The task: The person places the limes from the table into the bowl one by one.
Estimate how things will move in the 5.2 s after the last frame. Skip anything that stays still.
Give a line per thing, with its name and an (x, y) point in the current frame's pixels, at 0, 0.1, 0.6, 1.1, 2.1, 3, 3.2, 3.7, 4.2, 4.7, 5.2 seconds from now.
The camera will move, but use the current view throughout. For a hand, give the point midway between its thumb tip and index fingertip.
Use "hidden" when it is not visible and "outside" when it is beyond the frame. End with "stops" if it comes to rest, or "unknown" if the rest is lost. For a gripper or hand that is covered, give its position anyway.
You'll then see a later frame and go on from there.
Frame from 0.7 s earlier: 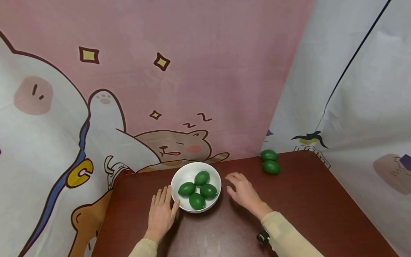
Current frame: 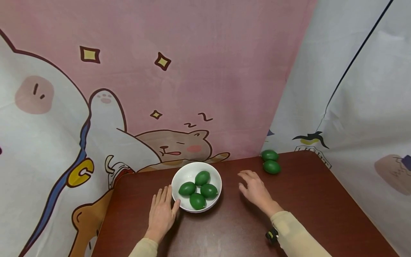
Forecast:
green lime: (272, 167) (272, 167) (272, 167) (272, 167) (271, 166) (271, 166) (271, 166) (270, 168) (269, 170) (265, 171) (260, 170)
right hand: (243, 179) (245, 179) (253, 176) (262, 173) (275, 168) (276, 166) (277, 167) (276, 169) (274, 171) (270, 172) (266, 170)

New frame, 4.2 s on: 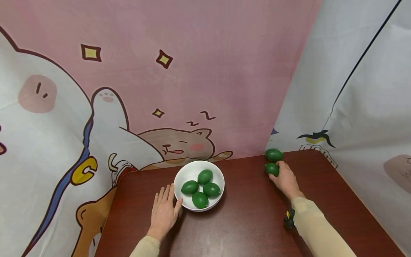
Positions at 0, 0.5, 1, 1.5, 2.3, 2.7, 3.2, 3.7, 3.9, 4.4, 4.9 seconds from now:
green lime: (272, 169) (269, 170) (264, 169) (260, 168) (252, 166) (248, 166) (243, 166) (239, 167) (236, 168) (231, 170) (227, 172)
right hand: (278, 170) (274, 171) (269, 170) (265, 169) (256, 167) (253, 166) (247, 167) (243, 167) (240, 168) (235, 170) (231, 172)

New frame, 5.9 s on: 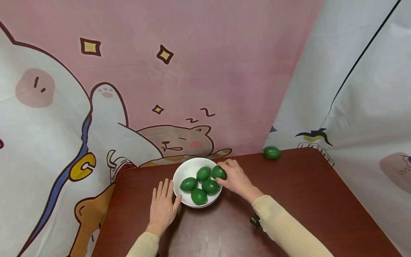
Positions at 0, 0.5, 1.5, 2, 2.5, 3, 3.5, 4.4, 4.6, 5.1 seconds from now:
right hand: (221, 174) (218, 174) (215, 173) (216, 172) (223, 173) (234, 170) (247, 168) (264, 162) (268, 160) (273, 156)

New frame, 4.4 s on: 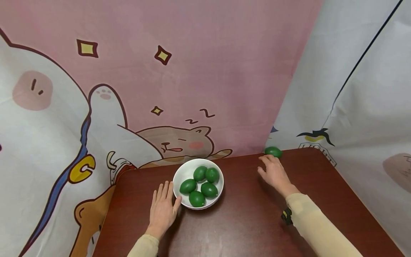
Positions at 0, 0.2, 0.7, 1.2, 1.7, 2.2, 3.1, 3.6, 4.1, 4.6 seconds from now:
green lime: (274, 153) (274, 153) (274, 153) (271, 153) (271, 152) (271, 152) (268, 158) (267, 161) (266, 165) (264, 168)
right hand: (265, 163) (269, 160) (274, 157) (276, 154) (276, 152) (275, 152) (274, 158) (273, 160) (272, 164) (270, 168)

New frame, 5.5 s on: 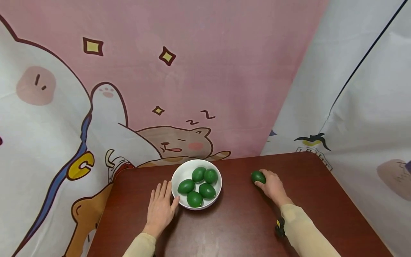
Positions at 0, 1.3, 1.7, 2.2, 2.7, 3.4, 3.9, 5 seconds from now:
green lime: (258, 178) (247, 182) (244, 180) (240, 179) (236, 177) (230, 175) (224, 176) (214, 180)
right hand: (263, 177) (252, 181) (247, 179) (243, 177) unknown

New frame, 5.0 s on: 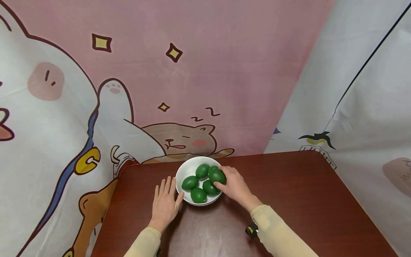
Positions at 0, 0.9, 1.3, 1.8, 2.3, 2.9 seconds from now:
green lime: (218, 177) (210, 181) (208, 182) (205, 182) (202, 182) (202, 179)
right hand: (221, 177) (214, 181) (211, 181) stops

